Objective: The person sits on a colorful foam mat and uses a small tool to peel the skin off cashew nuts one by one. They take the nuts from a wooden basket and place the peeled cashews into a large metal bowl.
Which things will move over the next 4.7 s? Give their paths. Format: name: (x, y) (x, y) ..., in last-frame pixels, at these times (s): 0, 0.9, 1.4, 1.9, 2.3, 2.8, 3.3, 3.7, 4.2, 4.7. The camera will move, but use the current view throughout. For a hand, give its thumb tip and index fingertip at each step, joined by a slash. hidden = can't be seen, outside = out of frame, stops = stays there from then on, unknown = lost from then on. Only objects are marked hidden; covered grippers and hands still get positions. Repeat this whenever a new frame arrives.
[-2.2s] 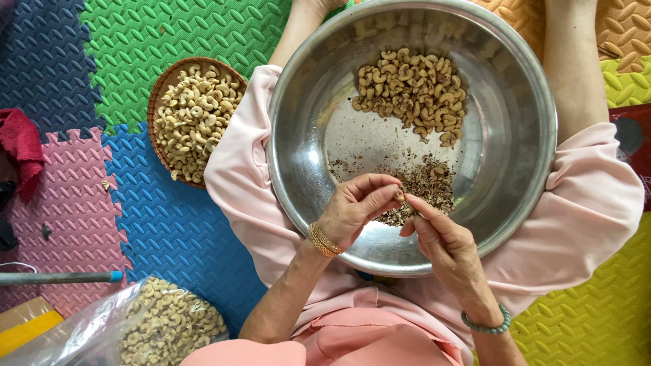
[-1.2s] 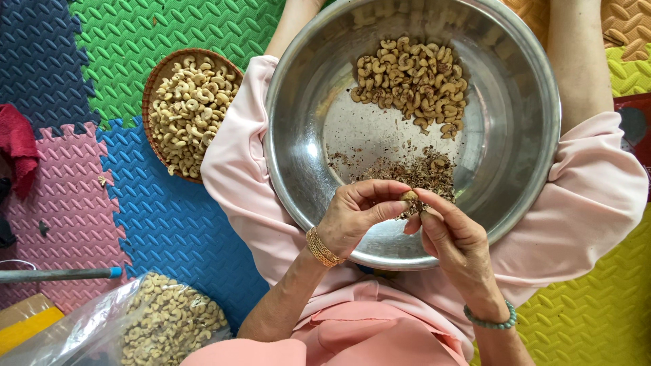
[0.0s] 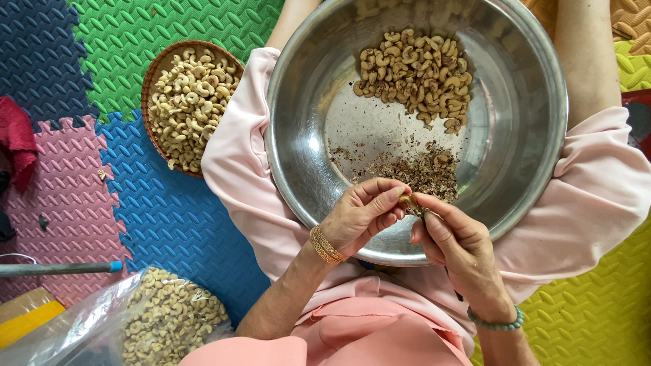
small dark-handled peeling knife: (431, 230) (418, 222) (421, 221) (423, 221) (425, 220) (422, 224) (424, 220) (427, 220) stops
left hand: (397, 194)/(406, 188) (398, 203)/(406, 192) stops

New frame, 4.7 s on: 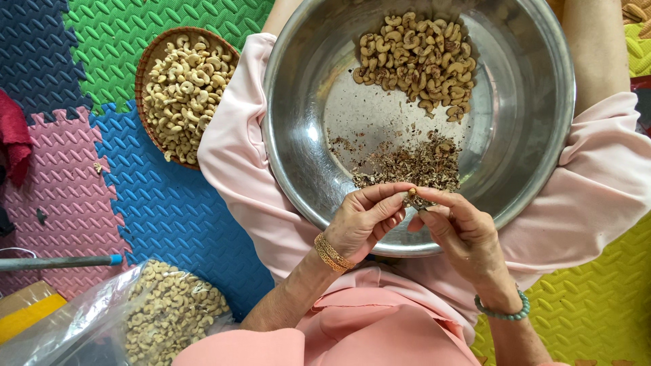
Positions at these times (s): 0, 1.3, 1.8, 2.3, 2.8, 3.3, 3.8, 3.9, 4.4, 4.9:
cashew nut: (411, 195) (410, 196) (406, 198) (404, 205) (414, 211) (416, 209) (415, 200) stops
small dark-handled peeling knife: (429, 206) hidden (420, 206) (430, 212) (441, 218) (447, 210) (427, 214) (423, 215) (424, 225) (422, 225)
left hand: (401, 197)/(409, 185) (398, 196)/(405, 186) (395, 195)/(405, 186) (400, 198)/(404, 193) (410, 205)/(412, 202) (409, 206)/(416, 200) (405, 209)/(414, 191) stops
right hand: (425, 214)/(418, 188) (424, 202)/(414, 183) (430, 215)/(415, 194) (426, 221)/(410, 199) (419, 218)/(425, 199) (423, 210)/(420, 200) (445, 222)/(435, 192) (432, 226)/(423, 201) (435, 226)/(423, 204) (430, 229)/(421, 207)

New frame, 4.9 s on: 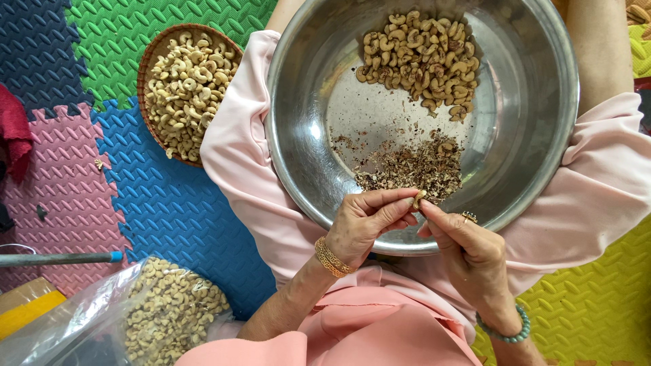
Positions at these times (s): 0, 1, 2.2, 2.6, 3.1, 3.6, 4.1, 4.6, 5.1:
cashew nut: (418, 200) (422, 210) (419, 208) (417, 208) (415, 211) stops
left hand: (408, 206)/(415, 189) (413, 215)/(422, 201) (408, 214)/(419, 196) (407, 214)/(416, 196) stops

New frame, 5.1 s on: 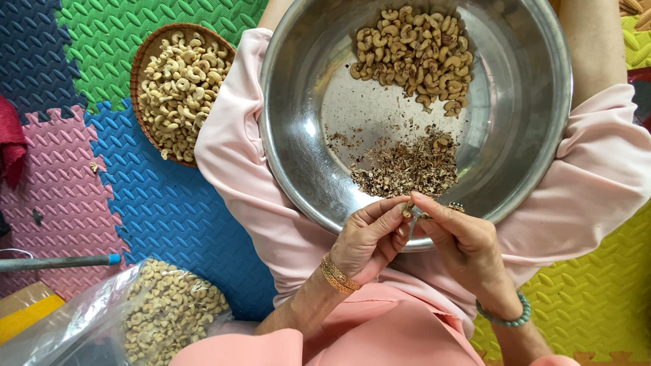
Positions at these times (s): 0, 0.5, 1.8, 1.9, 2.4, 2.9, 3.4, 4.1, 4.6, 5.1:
cashew nut: (408, 210) (410, 212) (414, 209) (416, 208) (402, 202) (418, 204) (414, 208) (418, 201) (408, 201) (409, 204)
small dark-handled peeling knife: (418, 216) (461, 234) (415, 224) (412, 223) (437, 208) (444, 236) (453, 216) (452, 222) (434, 206) (421, 214)
left hand: (399, 207)/(409, 197) (402, 209)/(411, 199) (403, 214)/(413, 198) (401, 214)/(410, 198) (391, 205)/(401, 195) (378, 191)/(383, 192) (405, 203)/(413, 195) (411, 214)/(419, 187) (400, 200)/(405, 192) (402, 202)/(406, 192)
right hand: (424, 220)/(414, 192) (427, 215)/(411, 197) (427, 212)/(417, 201) (434, 215)/(422, 202) (433, 216)/(429, 183) (430, 206)/(427, 205) (431, 216)/(431, 193) (426, 213)/(430, 200) (439, 216)/(426, 189) (425, 224)/(416, 199)

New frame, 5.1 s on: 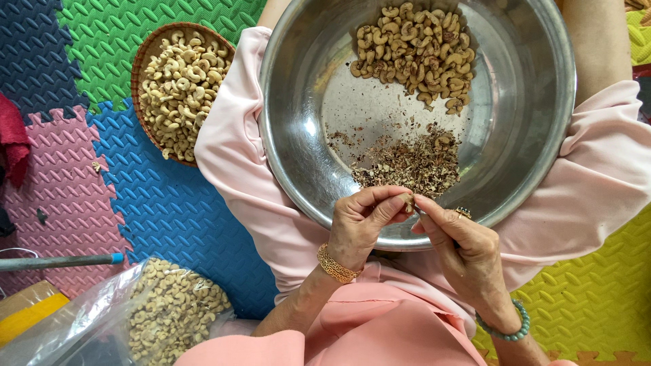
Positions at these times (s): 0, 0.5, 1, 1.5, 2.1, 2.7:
small dark-handled peeling knife: (421, 213) (425, 211) (423, 210) (439, 221) (434, 220) (449, 228)
left hand: (402, 201)/(407, 191) (407, 202)/(410, 187) (408, 202)/(403, 181) (410, 204)/(403, 183) (409, 201)/(396, 179) (407, 202)/(390, 184)

